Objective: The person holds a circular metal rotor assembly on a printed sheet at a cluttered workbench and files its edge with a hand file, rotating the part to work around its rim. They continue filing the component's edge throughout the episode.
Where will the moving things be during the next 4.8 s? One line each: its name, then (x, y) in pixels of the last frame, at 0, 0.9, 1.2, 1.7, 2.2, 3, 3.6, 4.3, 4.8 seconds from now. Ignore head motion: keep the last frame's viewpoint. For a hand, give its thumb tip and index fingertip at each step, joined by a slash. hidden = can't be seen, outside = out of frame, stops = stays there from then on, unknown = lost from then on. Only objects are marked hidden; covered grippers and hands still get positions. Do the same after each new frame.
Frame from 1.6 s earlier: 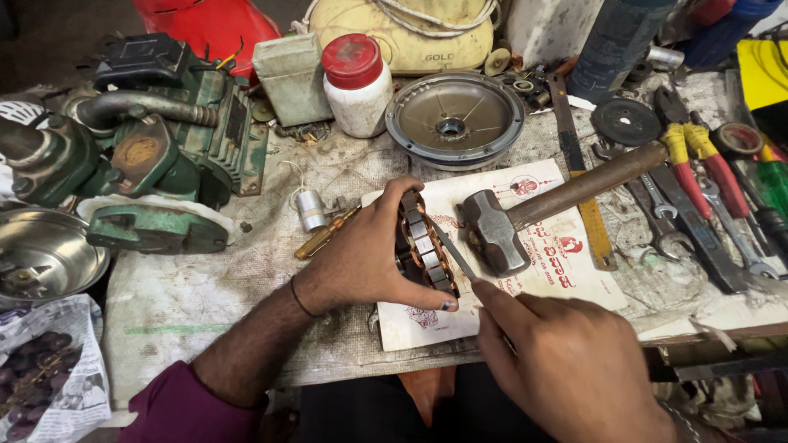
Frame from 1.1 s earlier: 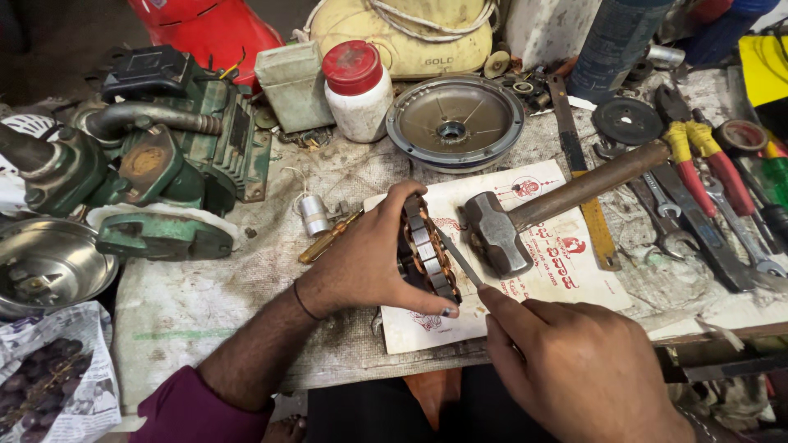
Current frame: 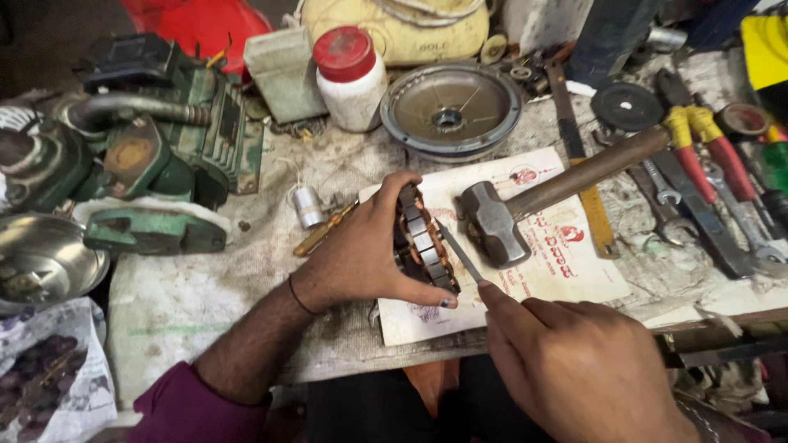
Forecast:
hand file with yellow and black handle: (465, 263) (468, 254) (466, 253) (470, 256) (469, 258) (469, 257) (472, 262) (470, 247) (475, 253)
left hand: (446, 301)/(416, 173) (454, 296)/(423, 171) (453, 297)/(420, 173) (450, 296)/(418, 173) (451, 295)/(421, 171) (449, 292)/(420, 171) (452, 291)/(424, 174) stops
right hand: (495, 327)/(486, 284) (504, 323)/(494, 278) (505, 321)/(496, 278) (503, 321)/(498, 285) (503, 323)/(495, 285) (507, 326)/(499, 286) (505, 322)/(499, 289) (510, 315)/(505, 277) (503, 312)/(497, 276)

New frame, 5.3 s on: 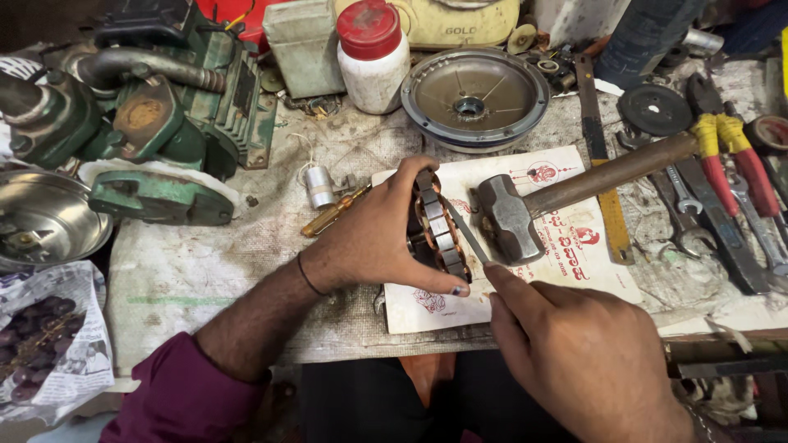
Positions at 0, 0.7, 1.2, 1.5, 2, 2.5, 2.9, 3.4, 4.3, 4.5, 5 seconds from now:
circular metal rotor with copper windings: (437, 228) (433, 236) (430, 238) (428, 235) (429, 228) (427, 228) (422, 232) (423, 231) (418, 239) (413, 227) (409, 221)
hand file with yellow and black handle: (473, 244) (472, 258) (466, 254) (469, 255) (464, 239) (467, 247) (458, 242) (458, 237) (457, 249) (463, 260) (455, 244)
left hand: (457, 289)/(435, 164) (453, 295)/(433, 168) (448, 299)/(426, 170) (449, 294)/(431, 165) (447, 286)/(423, 159) (447, 284)/(425, 158) (443, 292)/(417, 150) (440, 308)/(416, 142) (439, 304)/(415, 149) (437, 294)/(414, 143) (433, 284)/(404, 137)
right hand: (510, 317)/(508, 279) (496, 324)/(494, 284) (504, 331)/(497, 284) (500, 328)/(496, 284) (497, 312)/(494, 276) (488, 309)/(488, 273) (482, 316)/(486, 283) (484, 310)/(481, 271) (493, 335)/(490, 292) (486, 325)/(482, 279) (487, 320)/(484, 274)

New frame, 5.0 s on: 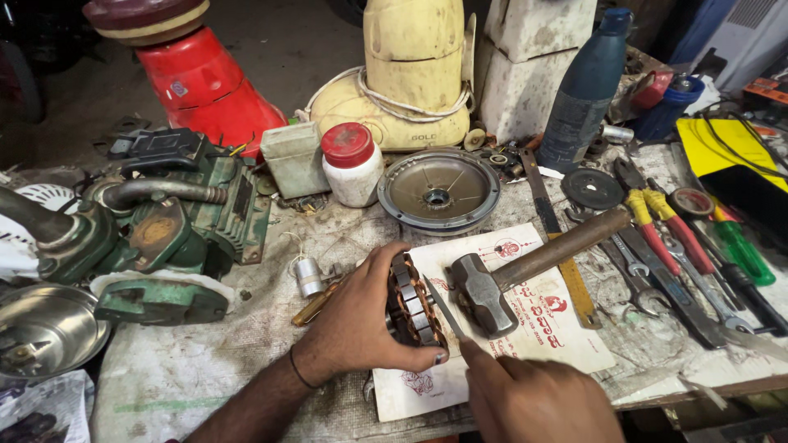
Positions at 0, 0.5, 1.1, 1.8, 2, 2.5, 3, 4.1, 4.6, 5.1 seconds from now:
hand file with yellow and black handle: (451, 320) (448, 312) (449, 312) (448, 306) (450, 308) (447, 306) (449, 315) (456, 320) (448, 304) (473, 279)
left hand: (437, 355)/(403, 242) (437, 353)/(404, 236) (438, 345)/(399, 233) (440, 344)/(400, 230) (436, 340)/(390, 229) (435, 358)/(392, 232) (435, 363)/(397, 237) stops
right hand: (486, 386)/(477, 345) (492, 385)/(480, 346) (484, 389)/(475, 346) (489, 384)/(480, 342) (483, 380)/(478, 339) (482, 384)/(477, 338) (486, 393)/(482, 349) (486, 391)/(476, 339) (484, 383)/(478, 336) (499, 350)/(497, 302)

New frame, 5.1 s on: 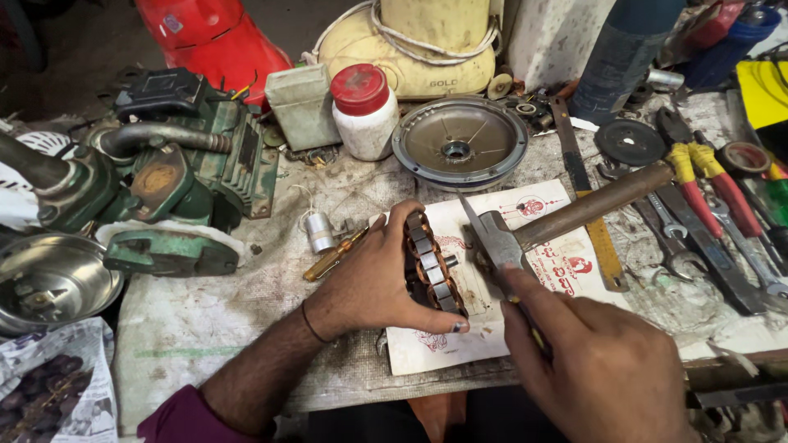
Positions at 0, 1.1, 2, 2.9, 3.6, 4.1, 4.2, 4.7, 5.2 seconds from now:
hand file with yellow and black handle: (491, 247) (464, 275) (468, 279) (472, 275) (474, 272) (487, 289) (482, 283) (479, 290) (471, 281)
left hand: (456, 325)/(415, 202) (452, 324)/(416, 203) (454, 329)/(419, 203) (463, 324)/(410, 186) (458, 321)/(423, 196) (469, 334)/(438, 207) (465, 328)/(430, 205) (463, 336)/(428, 210) (463, 329)/(427, 209)
right hand: (513, 316)/(514, 270) (489, 336)/(486, 298) (486, 325)/(492, 307) (499, 332)/(501, 304) (498, 334)/(504, 306) (516, 347)/(516, 321) (506, 342)/(507, 311) (505, 349)/(504, 323) (496, 345)/(496, 307)

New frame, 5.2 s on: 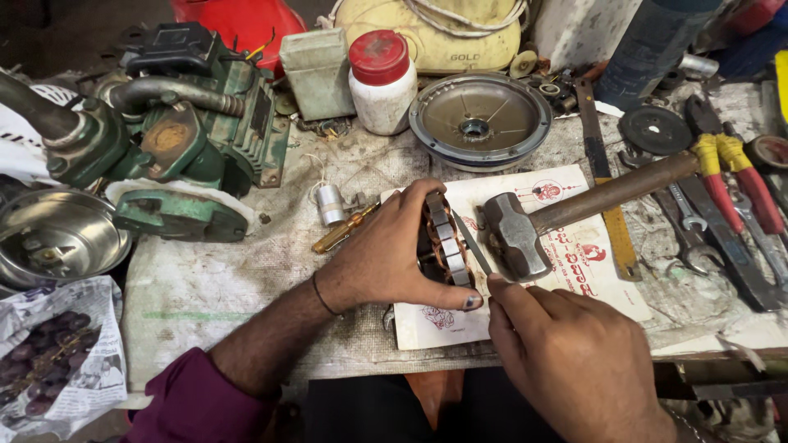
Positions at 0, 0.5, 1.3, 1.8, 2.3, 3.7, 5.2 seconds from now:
hand file with yellow and black handle: (479, 256) (486, 273) (475, 263) (480, 269) (473, 253) (481, 274) (482, 266)
left hand: (468, 302)/(439, 183) (469, 308)/(441, 200) (468, 303)/(442, 202) (470, 305)/(442, 195) stops
right hand: (499, 319)/(502, 282) (504, 324)/(507, 294) (502, 325)/(505, 296) (503, 322)/(507, 302) (494, 318)/(502, 293) (493, 332)/(500, 300) (492, 320)/(500, 301)

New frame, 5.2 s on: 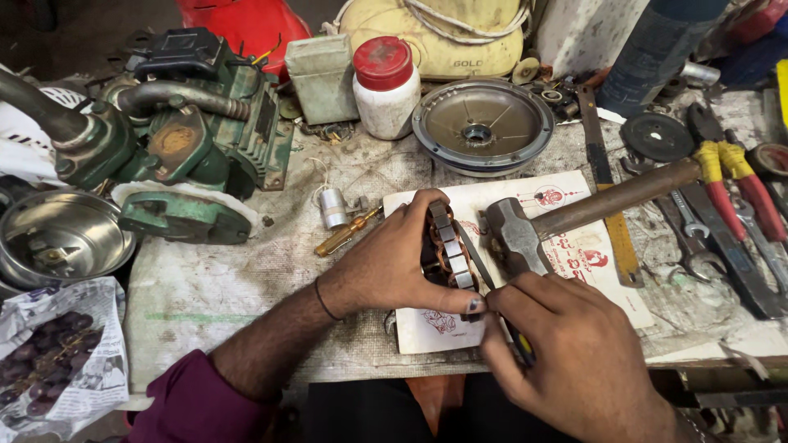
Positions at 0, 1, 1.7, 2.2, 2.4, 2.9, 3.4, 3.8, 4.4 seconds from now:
hand file with yellow and black handle: (485, 274) (485, 275) (488, 305) (490, 286) (494, 291) (485, 273) (489, 280) (488, 288) (479, 291)
right hand: (495, 328)/(503, 310) (507, 344)/(516, 321) (495, 367)/(505, 343) (500, 353)/(517, 337) (500, 351)/(514, 333) (501, 349)/(519, 334) (502, 342)/(515, 324) (487, 351)/(504, 334) (481, 357)/(498, 340)

